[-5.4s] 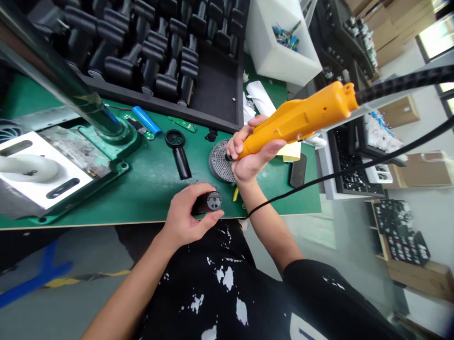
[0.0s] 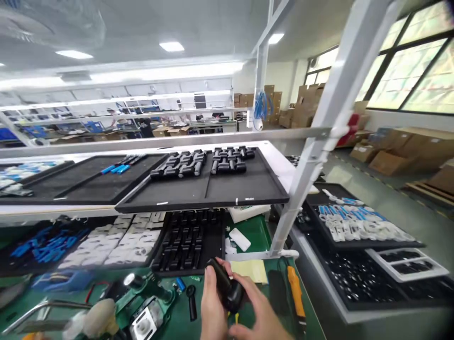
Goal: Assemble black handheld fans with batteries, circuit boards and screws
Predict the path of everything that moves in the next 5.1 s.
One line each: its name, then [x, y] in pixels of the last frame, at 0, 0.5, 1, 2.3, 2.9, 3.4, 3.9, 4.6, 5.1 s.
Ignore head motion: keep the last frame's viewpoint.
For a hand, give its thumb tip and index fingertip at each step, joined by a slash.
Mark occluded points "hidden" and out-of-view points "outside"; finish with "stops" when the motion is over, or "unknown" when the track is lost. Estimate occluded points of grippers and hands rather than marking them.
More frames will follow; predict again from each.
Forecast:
black handheld fan: [224, 285] [258, 169] hidden hidden hidden hidden hidden hidden hidden
black handheld fan: hidden hidden hidden hidden [202, 253] [215, 319] [227, 335] [248, 299] [248, 301]
black handheld fan: [188, 275] [188, 275] [188, 275] [188, 275] [188, 275] [188, 275] [188, 275] [192, 266] outside
left hand: [211, 267]/[223, 267] [239, 278]/[242, 273] [221, 317]/[221, 324] [215, 287]/[213, 287] [211, 261]/[213, 248] [211, 339]/[207, 308] [200, 339]/[204, 318] [195, 271]/[188, 257] outside
right hand: [235, 327]/[236, 274] [256, 171]/[266, 171] unknown

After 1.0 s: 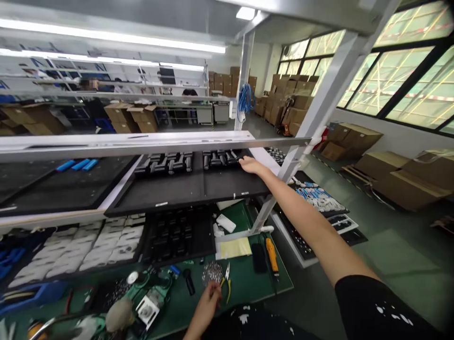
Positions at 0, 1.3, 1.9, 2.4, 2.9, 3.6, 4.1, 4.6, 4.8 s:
black handheld fan: hidden hidden [192, 241] [213, 289] [223, 298] [236, 269] stops
black handheld fan: [183, 262] [183, 262] [183, 262] [183, 262] [183, 262] [186, 254] [213, 337] [190, 292] [192, 295]
left hand: [224, 286]/[222, 291] [211, 266]/[209, 266] [202, 246]/[203, 235] [212, 304]/[206, 284] [203, 307]/[203, 292] [190, 257]/[182, 247] [212, 333]/[224, 326] [200, 297]/[200, 293] [201, 299]/[199, 296]

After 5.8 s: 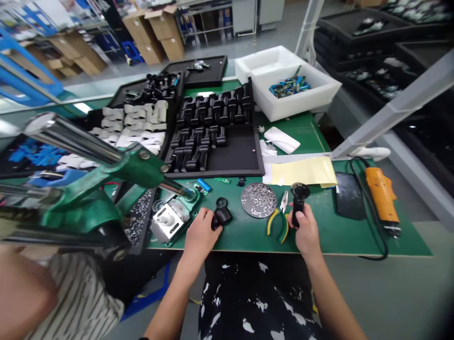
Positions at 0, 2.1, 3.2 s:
black handheld fan: [221, 218] [209, 215] [213, 216]
left hand: [215, 226]/[214, 222] [223, 214]/[217, 225] [225, 216]/[217, 226]

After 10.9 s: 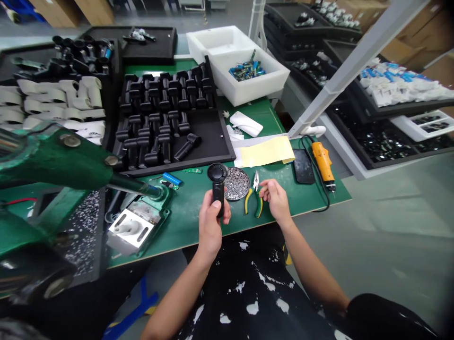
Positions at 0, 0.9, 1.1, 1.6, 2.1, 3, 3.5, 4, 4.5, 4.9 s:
black handheld fan: [218, 187] [212, 189] [230, 193] [234, 197] [198, 216] [194, 215] [191, 210] [186, 216] stops
black handheld fan: hidden hidden hidden hidden hidden [189, 100] [184, 106] [220, 200] [203, 196] [204, 195]
left hand: [219, 199]/[225, 192] [209, 201]/[221, 194] [224, 206]/[233, 203] [230, 214]/[232, 203] [202, 217]/[198, 208] [194, 218]/[190, 214] [190, 218]/[185, 209] [221, 206]/[231, 198] [208, 206]/[213, 193] [209, 204]/[213, 193]
right hand: [270, 181]/[261, 186] [265, 184]/[258, 191] [246, 196]/[236, 192] [237, 203]/[224, 205] [252, 194]/[248, 195] [185, 116]/[187, 109] [184, 104]/[185, 110] [220, 168]/[214, 178] [264, 182]/[259, 190] [261, 182]/[258, 190]

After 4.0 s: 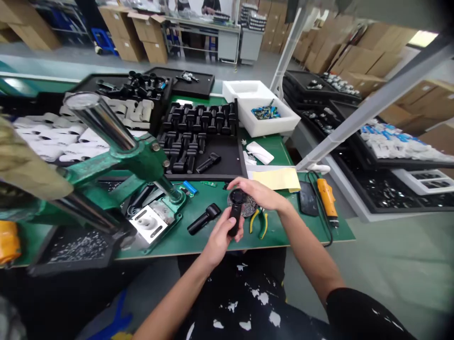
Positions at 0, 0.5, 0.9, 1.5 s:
black handheld fan: [236, 210] [223, 203] stops
left hand: [235, 215]/[243, 211] [225, 213]/[229, 204] stops
right hand: [240, 183]/[231, 191] [272, 204]/[266, 212] stops

